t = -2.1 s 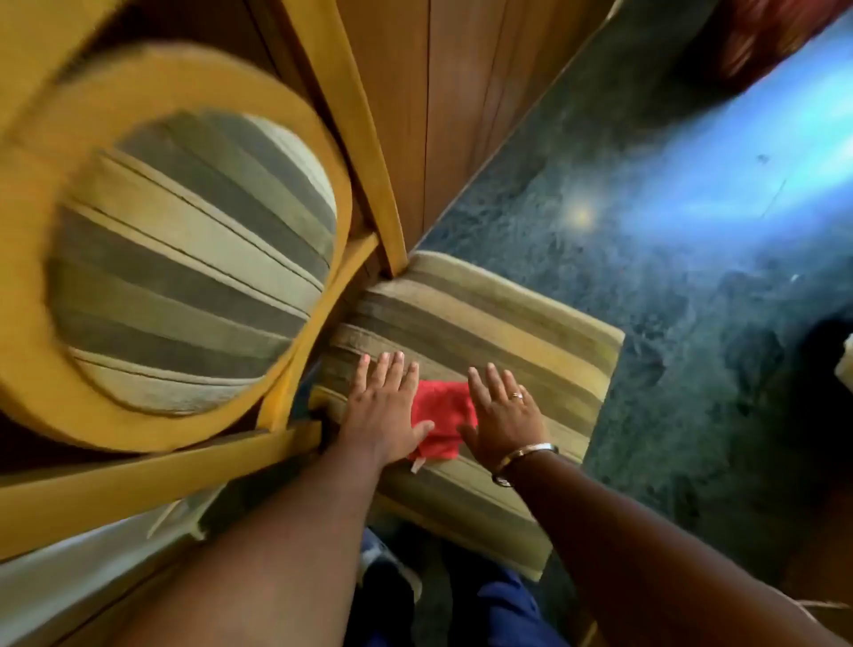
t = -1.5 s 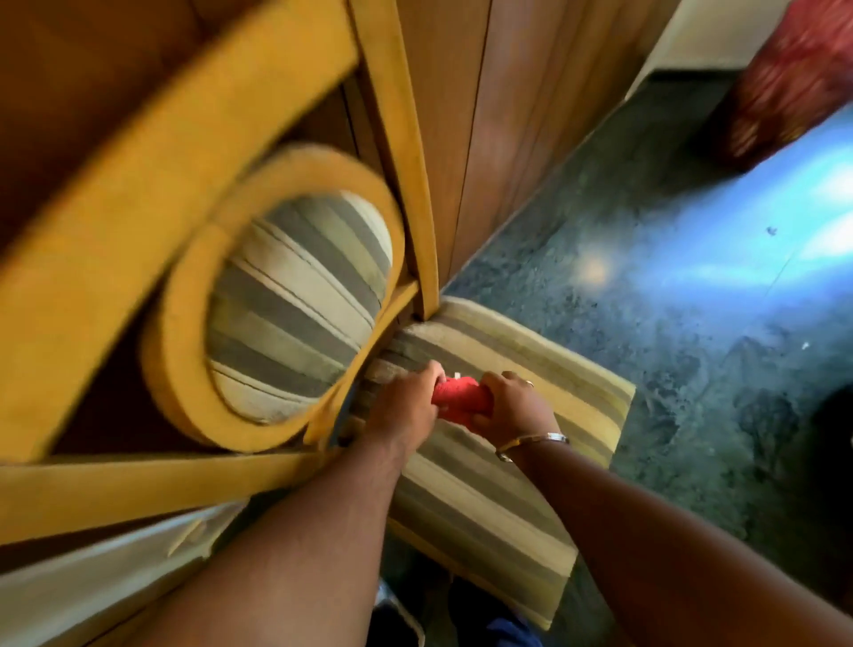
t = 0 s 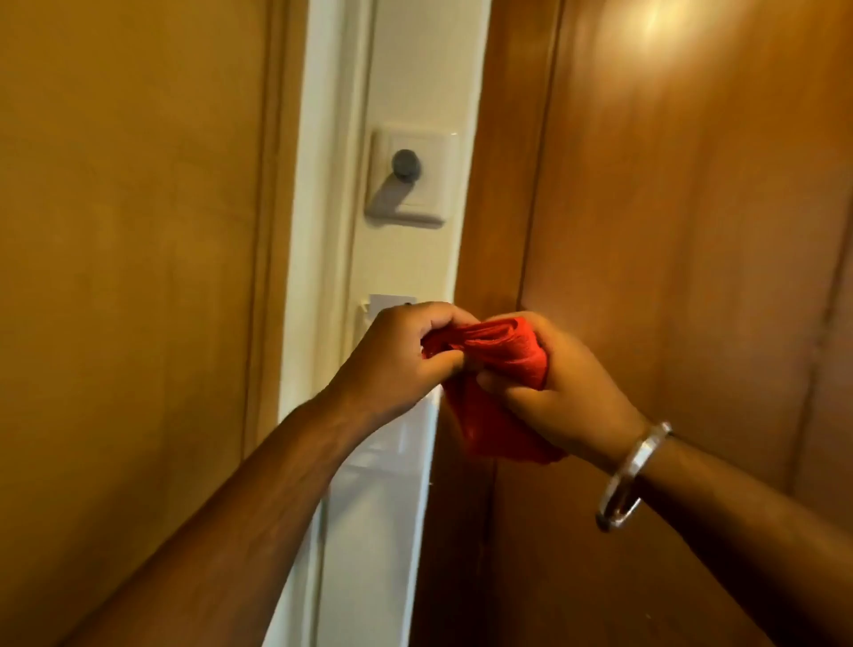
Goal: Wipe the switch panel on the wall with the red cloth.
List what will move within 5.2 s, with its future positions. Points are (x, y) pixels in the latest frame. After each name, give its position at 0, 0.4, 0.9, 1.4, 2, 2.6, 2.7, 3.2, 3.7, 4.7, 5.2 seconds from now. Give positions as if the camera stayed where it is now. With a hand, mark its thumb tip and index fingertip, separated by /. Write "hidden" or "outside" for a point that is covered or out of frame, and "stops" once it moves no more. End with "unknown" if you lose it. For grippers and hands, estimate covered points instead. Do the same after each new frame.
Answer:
red cloth: (498, 384) (442, 358) (421, 370) (422, 360) (407, 363) (412, 378) (398, 364) (371, 358) (395, 357) (417, 353) (431, 357)
left hand: (469, 353)/(488, 328) (409, 373)/(356, 300) (395, 375)/(357, 304) (393, 375)/(357, 305) (390, 375)/(357, 307) (391, 373)/(356, 307) (394, 374)/(358, 309) (388, 368)/(358, 308) stops
right hand: (479, 379)/(479, 333) (450, 386)/(431, 320) (403, 429)/(418, 364) (426, 413)/(422, 349) (435, 404)/(408, 360) (448, 418)/(406, 382) (432, 404)/(407, 373) (391, 393)/(365, 367) (417, 383)/(378, 348) (433, 396)/(400, 340) (446, 404)/(418, 347)

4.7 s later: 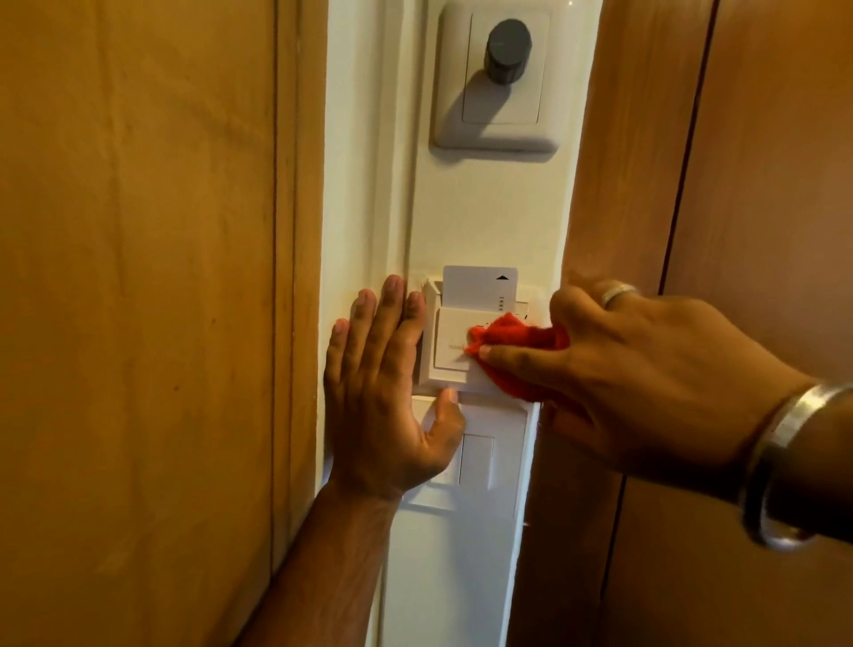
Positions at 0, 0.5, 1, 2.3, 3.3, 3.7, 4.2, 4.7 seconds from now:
red cloth: (520, 351) (543, 356) (566, 358) (578, 355) (473, 379) (471, 382) (488, 359) (523, 382)
left hand: (454, 376)/(412, 288) (456, 374)/(413, 289) (464, 357)/(416, 239) (453, 371)/(415, 273) (427, 388)/(409, 289) (432, 389)/(411, 289) (432, 393)/(411, 289) (456, 376)/(413, 282)
right hand: (540, 413)/(485, 332) (563, 425)/(510, 341) (568, 428)/(525, 324) (569, 419)/(536, 315) (506, 420)/(445, 370) (506, 421)/(444, 375) (511, 418)/(451, 330) (515, 414)/(474, 326)

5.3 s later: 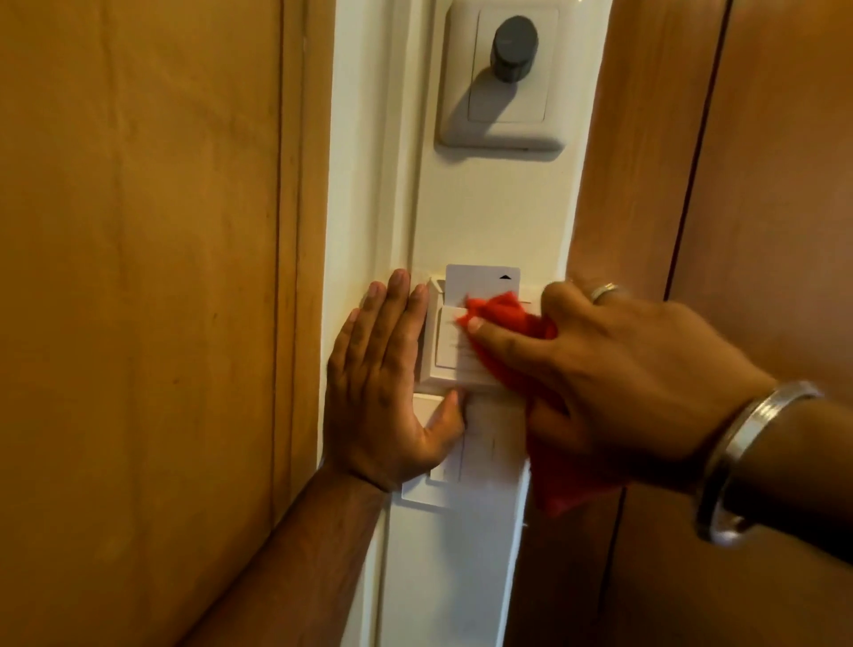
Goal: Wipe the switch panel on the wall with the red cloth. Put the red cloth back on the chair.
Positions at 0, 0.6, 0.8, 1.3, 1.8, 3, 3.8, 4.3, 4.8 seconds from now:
red cloth: (530, 374) (575, 399) (587, 401) (487, 350) (519, 348) outside outside hidden hidden
left hand: (459, 375)/(414, 284) (460, 375)/(413, 283) (461, 374)/(413, 284) (463, 372)/(407, 289) (460, 375)/(411, 287) (804, 535)/(827, 468) outside outside outside
right hand: (521, 402)/(478, 320) (566, 432)/(532, 336) (577, 436)/(542, 337) (485, 395)/(453, 312) (518, 391)/(470, 304) (733, 401)/(748, 428) outside unknown

